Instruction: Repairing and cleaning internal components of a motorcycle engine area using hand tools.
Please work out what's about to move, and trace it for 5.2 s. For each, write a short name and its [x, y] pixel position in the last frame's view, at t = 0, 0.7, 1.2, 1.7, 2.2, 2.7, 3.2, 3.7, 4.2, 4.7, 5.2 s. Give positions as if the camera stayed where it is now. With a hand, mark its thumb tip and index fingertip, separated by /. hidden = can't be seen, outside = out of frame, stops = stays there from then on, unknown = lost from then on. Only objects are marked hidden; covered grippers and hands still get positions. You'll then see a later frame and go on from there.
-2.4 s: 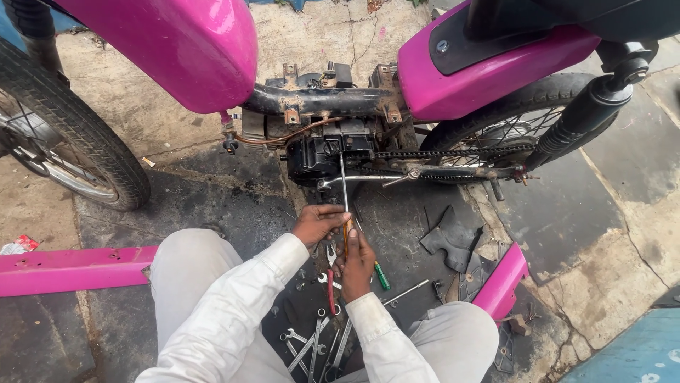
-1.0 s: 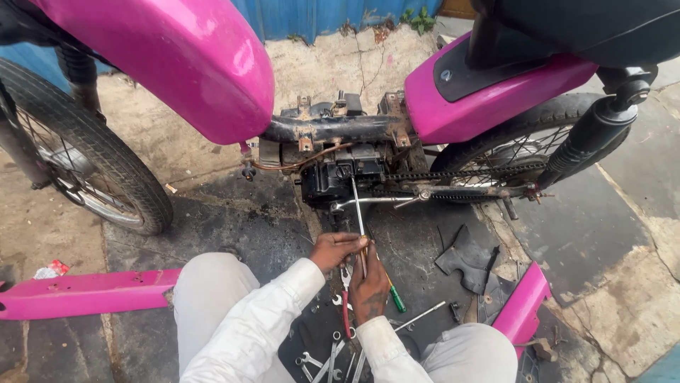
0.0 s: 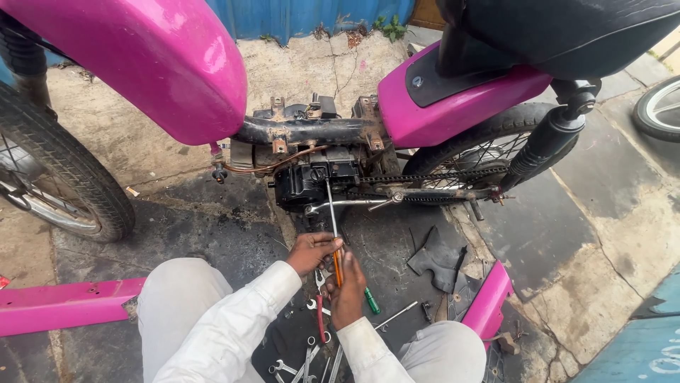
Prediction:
left hand: [341, 243]/[342, 241] [341, 242]/[341, 240] [349, 244]/[350, 241] [347, 242]/[348, 239] [340, 239]/[345, 238] [335, 237]/[343, 231] [334, 234]/[336, 232] [337, 237]/[341, 235] [333, 230]/[336, 229] stops
right hand: [349, 256]/[338, 252] [356, 287]/[365, 245] [303, 368]/[301, 354] [360, 365]/[340, 333] [393, 200]/[390, 209] [344, 244]/[329, 255] [340, 244]/[342, 232] [344, 247]/[339, 242] [337, 249]/[347, 233] [331, 254]/[343, 232] [343, 245]/[327, 249]

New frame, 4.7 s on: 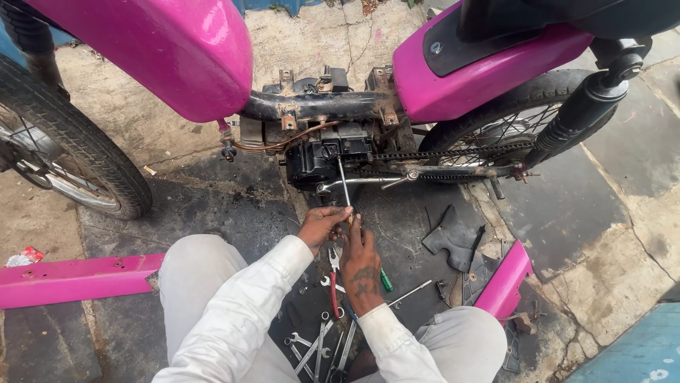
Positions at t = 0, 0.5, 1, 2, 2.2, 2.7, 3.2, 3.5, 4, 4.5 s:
right hand: [346, 239]/[358, 216] [359, 230]/[342, 233] [351, 240]/[362, 217] [352, 233]/[355, 220] [350, 235]/[362, 217] [361, 228]/[353, 221] [345, 233]/[361, 215] [358, 231]/[356, 221] [352, 232]/[352, 225] [352, 239]/[358, 226]

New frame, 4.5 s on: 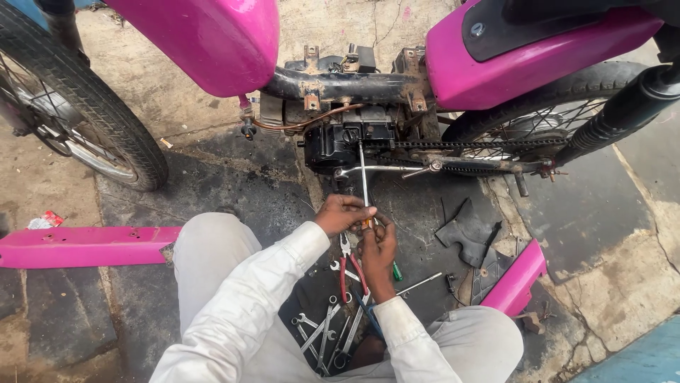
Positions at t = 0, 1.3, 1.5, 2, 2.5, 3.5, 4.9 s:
orange-handled screwdriver: [365, 199] [367, 198] [368, 196] [365, 198] [365, 201] [374, 212] [381, 210]
left hand: [371, 210]/[367, 208] [368, 205]/[370, 198] [367, 202]/[368, 199] [368, 200]/[369, 196] [356, 142]/[359, 149] [360, 144]/[367, 151] [358, 145]/[365, 150]
right hand: [367, 229]/[373, 216] [377, 222]/[370, 219] [369, 224]/[375, 217] [376, 220]/[372, 217] [364, 222]/[372, 216] [372, 236]/[378, 231] [379, 233]/[385, 229]

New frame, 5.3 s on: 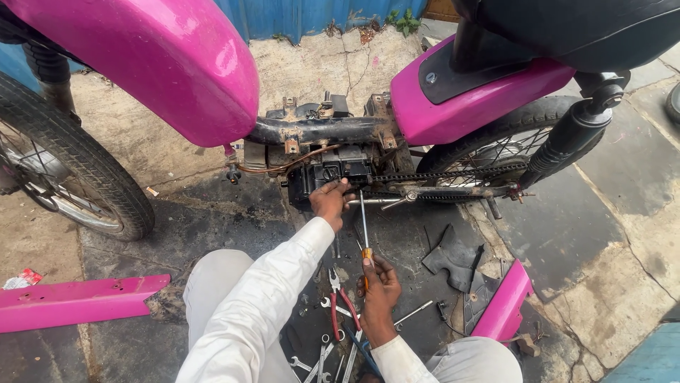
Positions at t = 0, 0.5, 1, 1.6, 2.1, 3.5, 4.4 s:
left hand: [345, 180]/[345, 185] [345, 179]/[345, 183] [341, 179]/[348, 185] [339, 180]/[347, 186] [340, 180]/[348, 186] [352, 215]/[357, 208] [346, 228]/[346, 217]
right hand: [365, 262]/[371, 258] [366, 262]/[372, 257] [365, 261]/[371, 257] [366, 262]/[371, 257] [365, 261]/[372, 257] [356, 263]/[353, 259] [388, 307]/[399, 313]

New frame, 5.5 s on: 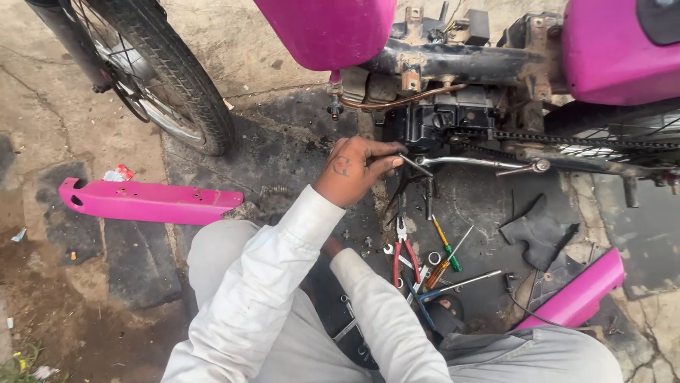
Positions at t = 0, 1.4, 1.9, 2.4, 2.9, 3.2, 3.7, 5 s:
dirty rag: hidden [469, 268] [471, 262] [461, 290] [447, 269] [443, 278] [438, 273] [440, 252]
left hand: [397, 162]/[401, 146] [460, 242]/[464, 209] [465, 240]/[452, 226] [469, 244]/[474, 215] [457, 239]/[465, 227] [455, 235]/[459, 222] [454, 224]/[452, 215] [445, 225]/[446, 216]
right hand: [312, 216]/[313, 203] [477, 242]/[466, 227] [479, 245]/[473, 230] [467, 239]/[457, 234] [458, 245]/[445, 239] [457, 247]/[443, 241] [453, 243]/[441, 235] [451, 240]/[454, 221]

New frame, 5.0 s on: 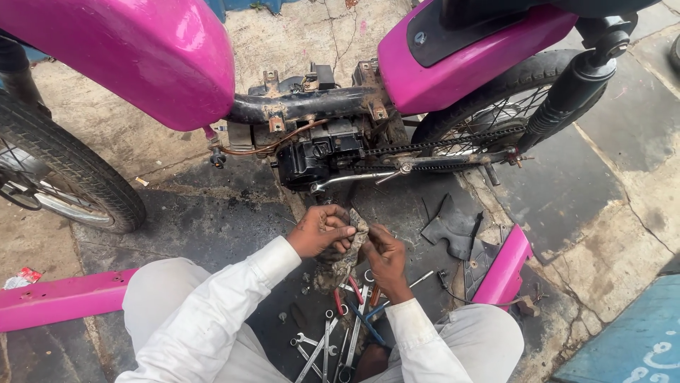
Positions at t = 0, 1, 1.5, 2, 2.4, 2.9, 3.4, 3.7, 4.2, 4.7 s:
orange-handled screwdriver: [375, 294] [375, 294] [375, 294] [375, 294] [375, 294] [375, 294] [377, 265] [387, 253] [210, 286] [240, 300]
long metal bolt: hidden hidden [349, 223] [356, 224] [332, 207] [322, 191] [312, 185] [320, 189] [319, 177] [313, 177]
dirty rag: [344, 251] [352, 250] [357, 243] [349, 264] [308, 297] [301, 330] stops
left hand: [351, 229]/[353, 222] [345, 240]/[354, 223] [344, 228]/[350, 215] [342, 236]/[353, 225] [327, 213]/[331, 201] [318, 196]/[319, 188] [316, 188]/[321, 187] [319, 183]/[325, 180] [311, 171]/[317, 170] [308, 169]/[313, 169]
right hand: [361, 241]/[360, 225] [375, 237]/[366, 226] [386, 236]/[381, 222] [373, 236]/[361, 226] [321, 281]/[316, 278] [356, 289]/[357, 288] [372, 288]/[389, 284] [396, 260]/[401, 262] [352, 265]/[360, 246] [353, 266]/[361, 245]

